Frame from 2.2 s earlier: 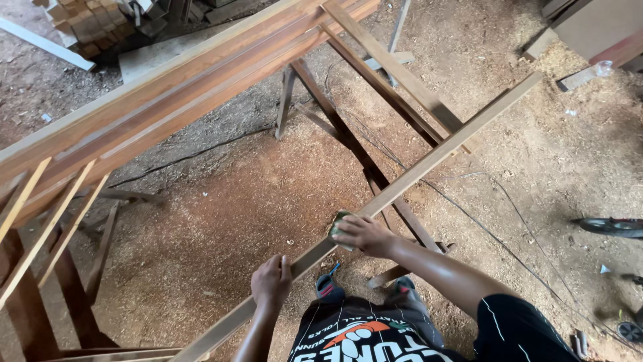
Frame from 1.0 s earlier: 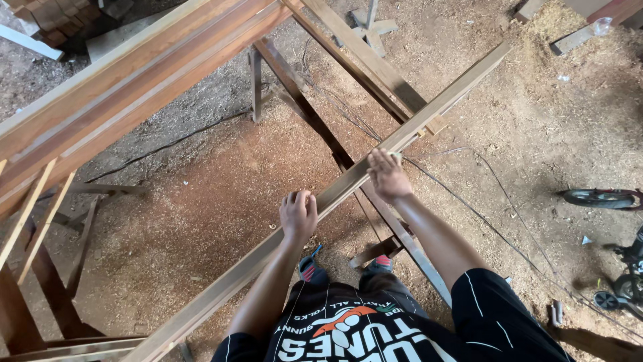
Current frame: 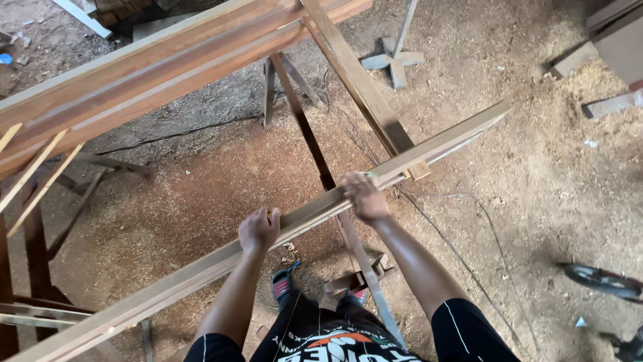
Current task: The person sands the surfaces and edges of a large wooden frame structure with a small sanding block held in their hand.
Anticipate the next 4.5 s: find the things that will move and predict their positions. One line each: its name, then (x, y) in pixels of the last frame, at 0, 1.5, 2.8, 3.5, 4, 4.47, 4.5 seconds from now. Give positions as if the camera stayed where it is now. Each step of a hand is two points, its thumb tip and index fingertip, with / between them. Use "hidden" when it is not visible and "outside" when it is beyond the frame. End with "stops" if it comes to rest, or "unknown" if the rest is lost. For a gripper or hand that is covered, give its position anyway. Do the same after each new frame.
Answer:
small green and white sanding block: (364, 181) (321, 201) (337, 196) (430, 153) (433, 143) (427, 143) (433, 140)
left hand: (276, 210)/(266, 219) (263, 218)/(255, 218) (279, 211)/(269, 224) (348, 174)/(345, 172) (361, 160)/(355, 166) stops
right hand: (347, 190)/(343, 177) (312, 216)/(309, 207) (335, 211)/(325, 205) (423, 159)/(410, 156) (426, 147)/(412, 145) (417, 149)/(402, 149) (421, 144)/(408, 144)

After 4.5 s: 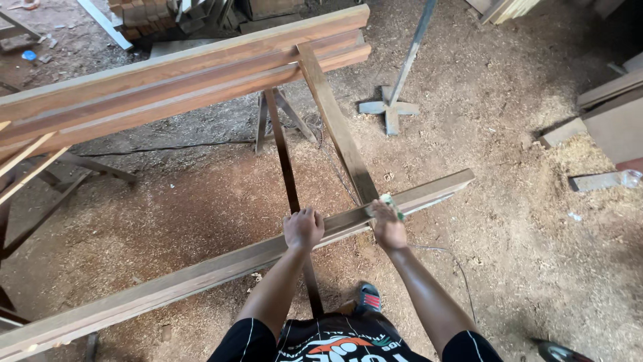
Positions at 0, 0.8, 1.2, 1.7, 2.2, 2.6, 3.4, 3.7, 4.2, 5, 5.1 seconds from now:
small green and white sanding block: (389, 206) (361, 216) (377, 198) (389, 200) (400, 201) (402, 208) (389, 206) (427, 206) (422, 203) (432, 192) (435, 194)
left hand: (317, 213)/(312, 220) (315, 212)/(312, 221) (318, 214)/(315, 222) (317, 214)/(311, 219) (317, 220)/(310, 222) (317, 219)/(310, 226) (314, 224)/(310, 230) (317, 224)/(313, 228) (320, 220)/(310, 222) (397, 190)/(393, 191) (398, 189)/(395, 194)
right hand: (377, 208)/(365, 206) (358, 225)/(342, 223) (375, 206)/(365, 203) (387, 209)/(377, 204) (397, 209)/(389, 202) (399, 221)/(383, 214) (388, 218)/(376, 211) (423, 211)/(409, 206) (424, 211)/(406, 213) (431, 197)/(420, 199) (440, 204)/(426, 206)

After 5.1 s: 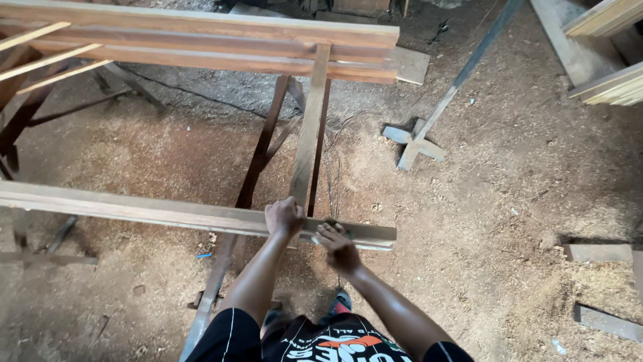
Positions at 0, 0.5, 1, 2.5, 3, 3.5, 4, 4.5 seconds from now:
small green and white sanding block: (332, 230) (323, 228) (318, 225) (336, 228) (366, 226) (384, 233) (378, 233) (359, 229)
left hand: (298, 208)/(295, 211) (297, 210)/(295, 213) (294, 207)/(293, 213) (292, 206)/(290, 209) (315, 208)/(303, 203) (319, 213)/(307, 211) (314, 216)/(308, 214) (314, 217)/(310, 214)
right hand: (331, 241)/(317, 236) (323, 240)/(311, 233) (316, 238)/(306, 227) (346, 238)/(328, 236) (371, 236)/(359, 242) (388, 242)/(376, 244) (383, 243)/(371, 246) (364, 247)/(352, 243)

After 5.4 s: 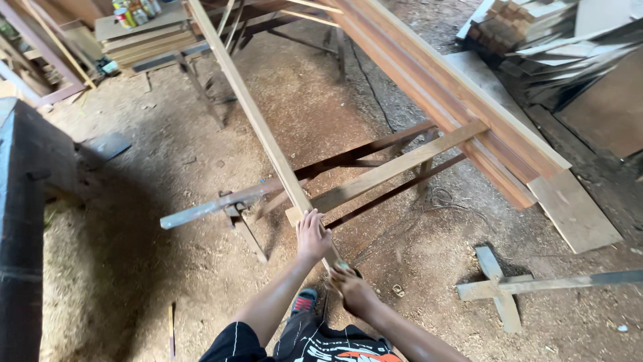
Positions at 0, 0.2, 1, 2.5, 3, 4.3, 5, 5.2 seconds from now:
small green and white sanding block: (343, 271) (344, 263) (362, 294) (528, 230) (563, 159) (525, 131) (545, 143) (563, 166)
left hand: (328, 232)/(321, 215) (335, 236)/(320, 216) (338, 240)/(324, 222) (427, 211)/(426, 185) (467, 160)/(463, 140) (499, 144)/(480, 122) (526, 144)/(503, 138) (526, 154)/(503, 145)
right hand: (340, 282)/(329, 275) (343, 282)/(331, 272) (366, 309)/(349, 307) (536, 239)/(530, 227) (560, 171)/(560, 163) (532, 139)/(524, 134) (553, 154)/(544, 145) (574, 174)/(561, 163)

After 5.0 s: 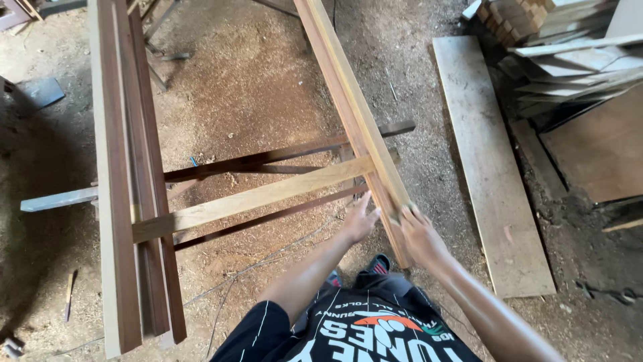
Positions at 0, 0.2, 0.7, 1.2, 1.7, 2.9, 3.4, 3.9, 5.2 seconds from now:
small green and white sanding block: (406, 213) (415, 247) (413, 238) (401, 220) (396, 181) (417, 169) (438, 149) (425, 130) (413, 120)
left hand: (378, 211)/(366, 193) (372, 223)/(362, 201) (366, 235)/(353, 208) (408, 268)/(380, 224) (420, 255)/(396, 221) (442, 213)/(414, 197) (454, 210)/(433, 189) (458, 202)/(435, 187) (421, 201)/(402, 190)
right hand: (408, 230)/(405, 214) (420, 262)/(415, 243) (411, 257)/(411, 240) (403, 236)/(399, 221) (398, 197)/(392, 188) (425, 183)/(416, 180) (445, 160)/(428, 158) (430, 143)/(418, 141) (424, 132)/(413, 134)

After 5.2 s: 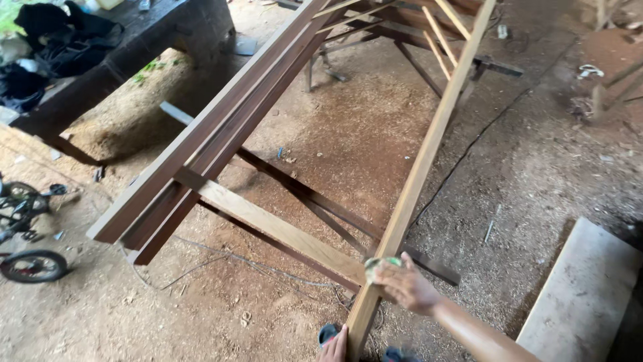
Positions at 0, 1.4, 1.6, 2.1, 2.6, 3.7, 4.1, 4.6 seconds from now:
small green and white sanding block: (383, 268) (402, 208) (398, 237) (393, 239) (374, 237) (364, 263) (382, 263) (368, 291)
left hand: (353, 346)/(345, 319) (354, 307)/(339, 306) (354, 308)/(339, 308) (350, 312)/(338, 313) (335, 311)/(329, 314) (327, 313)/(323, 318) (302, 350)/(306, 344) (301, 357)/(309, 347)
right hand: (384, 287)/(370, 280) (398, 221)/(388, 215) (400, 251)/(387, 248) (394, 249)/(384, 251) (372, 248)/(364, 247) (365, 275)/(358, 279) (381, 275)/(369, 269) (373, 308)/(359, 303)

